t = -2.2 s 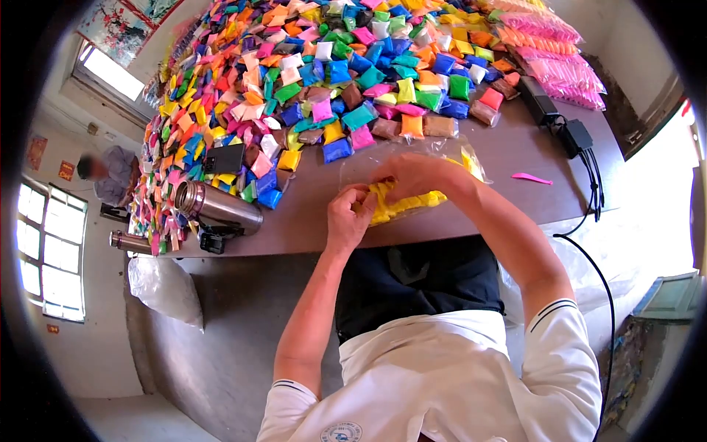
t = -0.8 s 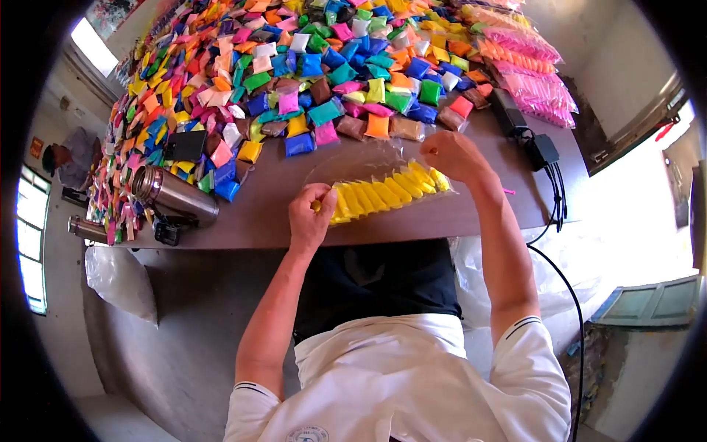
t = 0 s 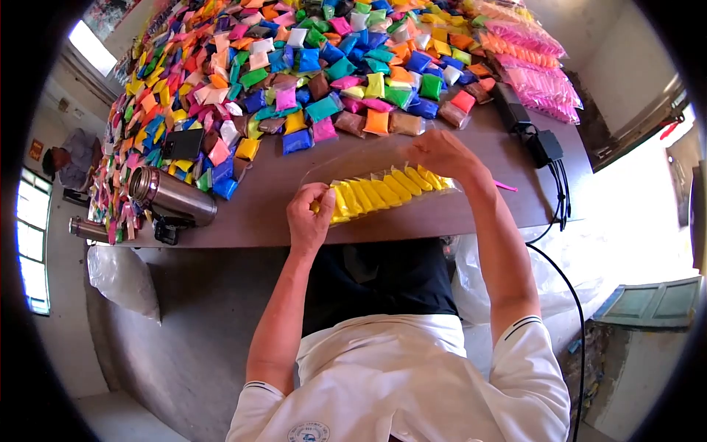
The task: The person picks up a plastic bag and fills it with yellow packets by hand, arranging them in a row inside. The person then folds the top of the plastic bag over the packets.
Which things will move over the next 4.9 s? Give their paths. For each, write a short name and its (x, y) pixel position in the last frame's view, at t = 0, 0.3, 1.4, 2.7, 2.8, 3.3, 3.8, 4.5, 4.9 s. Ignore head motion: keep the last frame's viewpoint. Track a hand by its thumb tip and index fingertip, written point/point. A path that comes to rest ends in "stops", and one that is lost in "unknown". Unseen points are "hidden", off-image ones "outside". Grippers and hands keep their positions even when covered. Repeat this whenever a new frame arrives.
right hand: (404, 154)/(414, 159) (395, 168)/(403, 168) (381, 181)/(380, 174) (347, 201)/(341, 189) (351, 199)/(344, 188) (438, 147)/(436, 140) (428, 166)/(427, 155) (429, 164)/(428, 157) (418, 170)/(416, 162)

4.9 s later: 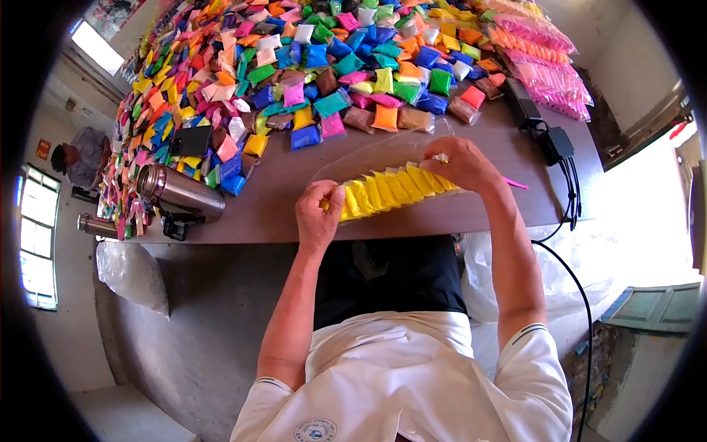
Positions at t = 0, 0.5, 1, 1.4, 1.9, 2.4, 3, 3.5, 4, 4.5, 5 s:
clear plastic bag of yellow packets: (398, 186) (395, 185) (394, 185) (393, 184) (393, 183) (392, 183) (392, 183) (396, 184) (389, 184) (382, 186) (383, 184)
left hand: (343, 189)/(337, 188) (342, 188)/(336, 190) (341, 188)/(336, 190) (341, 189)/(336, 190) (341, 188)/(336, 190) (341, 188)/(336, 188) (339, 188)/(336, 189) (339, 187)/(335, 188) (329, 184)/(320, 179) (303, 181)/(308, 180) (388, 197)/(380, 192)
right hand: (427, 167)/(425, 158) (420, 163)/(420, 163) (418, 164)/(421, 162) (435, 142)/(435, 136) (406, 172)/(403, 164) (403, 167)/(403, 163) (399, 169)/(398, 162) (386, 189)/(387, 173) (387, 189)/(389, 174) (386, 189)/(389, 174) (392, 188)/(390, 174)

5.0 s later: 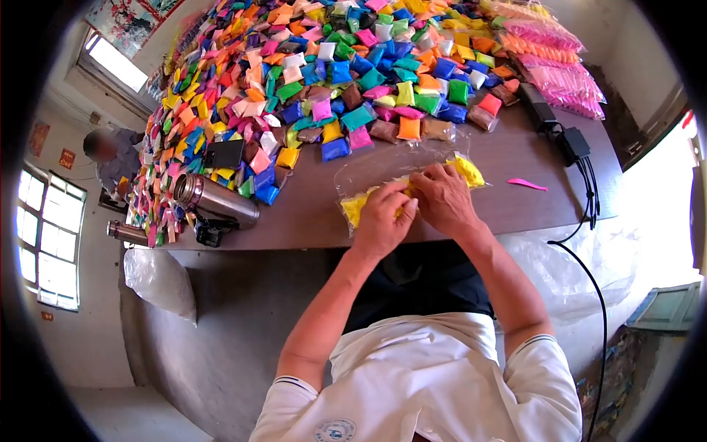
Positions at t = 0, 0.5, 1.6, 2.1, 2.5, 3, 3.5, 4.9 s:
left hand: (414, 202)/(406, 198) (420, 210)/(409, 208) (425, 210)/(410, 212) (423, 207)/(411, 201) (425, 208)/(412, 201) (425, 209)/(412, 203) (417, 215)/(411, 210) (328, 203)/(344, 219)
right hand: (418, 194)/(415, 181) (425, 186)/(416, 177) (454, 158)/(454, 157) (410, 150)/(403, 144) (409, 147)/(409, 147) (420, 179)/(419, 176) (424, 190)/(423, 189) (426, 192)/(422, 188)

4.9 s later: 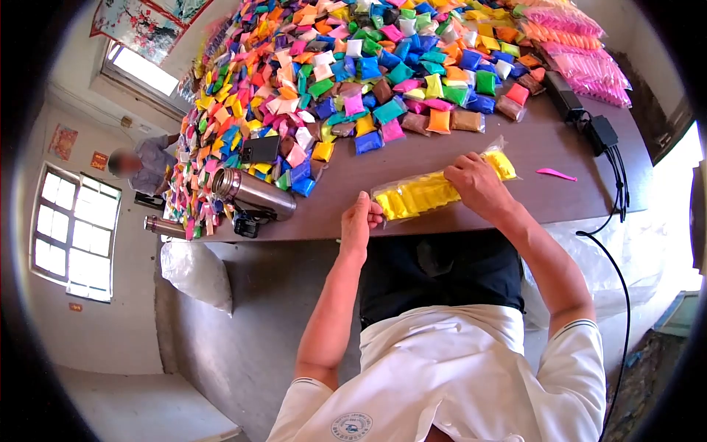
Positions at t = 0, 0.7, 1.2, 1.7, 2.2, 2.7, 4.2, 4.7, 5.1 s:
left hand: (362, 193)/(377, 209) (365, 189)/(379, 204) (370, 200)/(376, 211) (380, 208)/(377, 204) stops
right hand: (457, 182)/(453, 178) (457, 183)/(451, 179) (458, 183)/(449, 178) (461, 183)/(458, 178) (493, 155)/(498, 150) (510, 151)/(513, 144) (468, 202)/(463, 183) stops

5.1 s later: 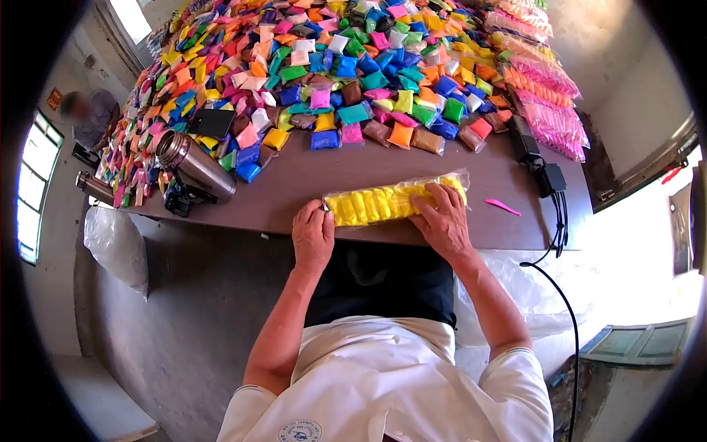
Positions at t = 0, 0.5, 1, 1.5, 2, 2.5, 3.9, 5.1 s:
clear plastic bag of yellow packets: (395, 201) (395, 201) (395, 202) (406, 189) (404, 175) (408, 173) (409, 173) (373, 205)
right hand: (416, 218)/(417, 197) (416, 216)/(416, 198) (416, 214)/(411, 198) (424, 184)/(425, 187) (417, 157)/(419, 159) (381, 179)/(388, 149) (417, 183)/(423, 163) (374, 204)/(397, 187)

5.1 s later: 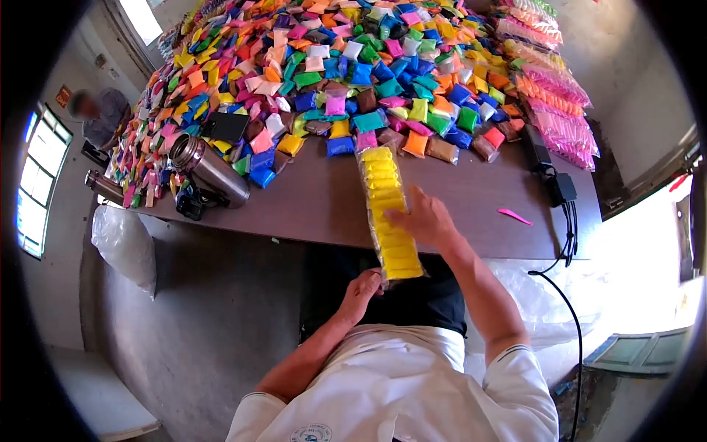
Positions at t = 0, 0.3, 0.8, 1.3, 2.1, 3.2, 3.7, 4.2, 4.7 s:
clear plastic bag of yellow packets: (388, 213) (380, 217) (371, 222) (351, 228) (346, 234) (395, 206) (407, 213) stops
left hand: (376, 276)/(386, 276) (361, 270)/(383, 269) (350, 280)/(365, 277) (309, 274)/(321, 260) (302, 275)/(315, 268) (336, 227)/(340, 230) (352, 232)/(360, 233) (352, 237)/(360, 240) (349, 244)/(361, 252)
right hand: (389, 213)/(411, 196) (383, 214)/(407, 201) (392, 203)/(406, 192) (383, 157)/(388, 147) (373, 174)/(381, 178) (447, 156)/(446, 159) (455, 161)/(458, 164) (473, 158)/(472, 156) (433, 233)/(419, 206)

